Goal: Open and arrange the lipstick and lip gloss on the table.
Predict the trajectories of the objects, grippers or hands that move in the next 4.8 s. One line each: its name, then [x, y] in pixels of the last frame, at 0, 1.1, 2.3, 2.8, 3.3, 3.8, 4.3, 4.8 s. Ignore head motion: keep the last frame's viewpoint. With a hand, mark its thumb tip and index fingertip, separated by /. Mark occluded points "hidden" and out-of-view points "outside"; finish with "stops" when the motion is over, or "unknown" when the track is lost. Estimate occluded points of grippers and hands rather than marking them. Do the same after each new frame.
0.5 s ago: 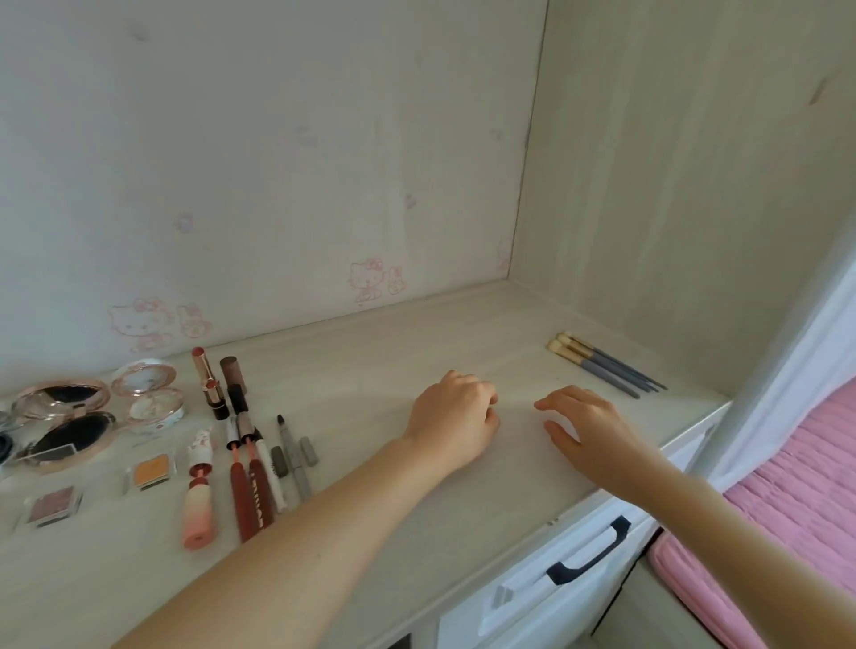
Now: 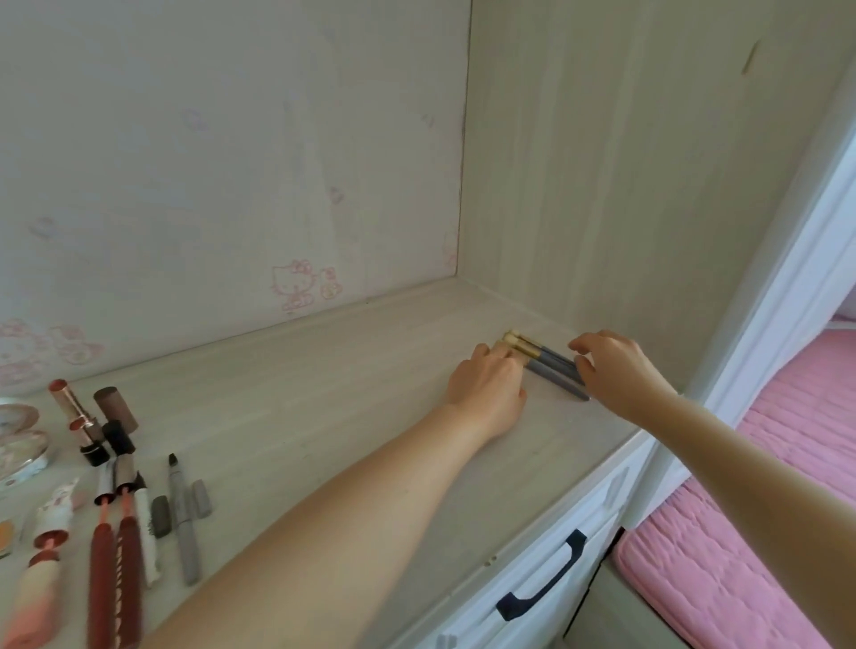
pair of thick gray-handled makeup brushes: [546, 372] [480, 343] [458, 356] [407, 378] [302, 379] outside outside outside
bunch of thin gray-handled makeup brushes: [562, 361] [567, 352] [550, 354] [535, 357] [449, 353] [157, 483] outside outside
left hand: [513, 379]/[522, 357] [487, 344]/[471, 335] [464, 340]/[462, 349] [417, 361]/[424, 368] [324, 363]/[333, 364] outside/[27, 462] outside outside
right hand: [581, 354]/[573, 346] [560, 357]/[570, 352] [556, 359]/[565, 361] [541, 370]/[548, 386] [449, 360]/[432, 370] [183, 469]/[148, 489] outside outside

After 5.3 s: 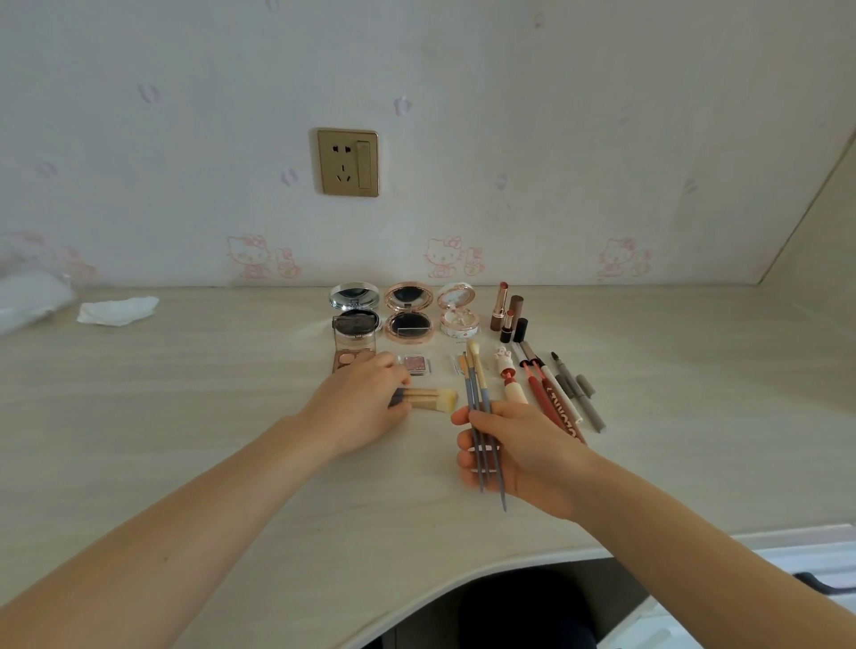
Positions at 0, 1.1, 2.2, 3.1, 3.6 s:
bunch of thin gray-handled makeup brushes: [483, 420] [389, 425] [400, 437] [398, 420] [399, 420]
left hand: [410, 398]/[411, 382] [431, 403]/[433, 416] [390, 448]/[397, 415] [375, 426]/[386, 410] [375, 422]/[387, 385]
right hand: [467, 414]/[446, 422] [434, 366]/[424, 332] [443, 427]/[435, 411] [447, 428]/[428, 394] [452, 428]/[436, 392]

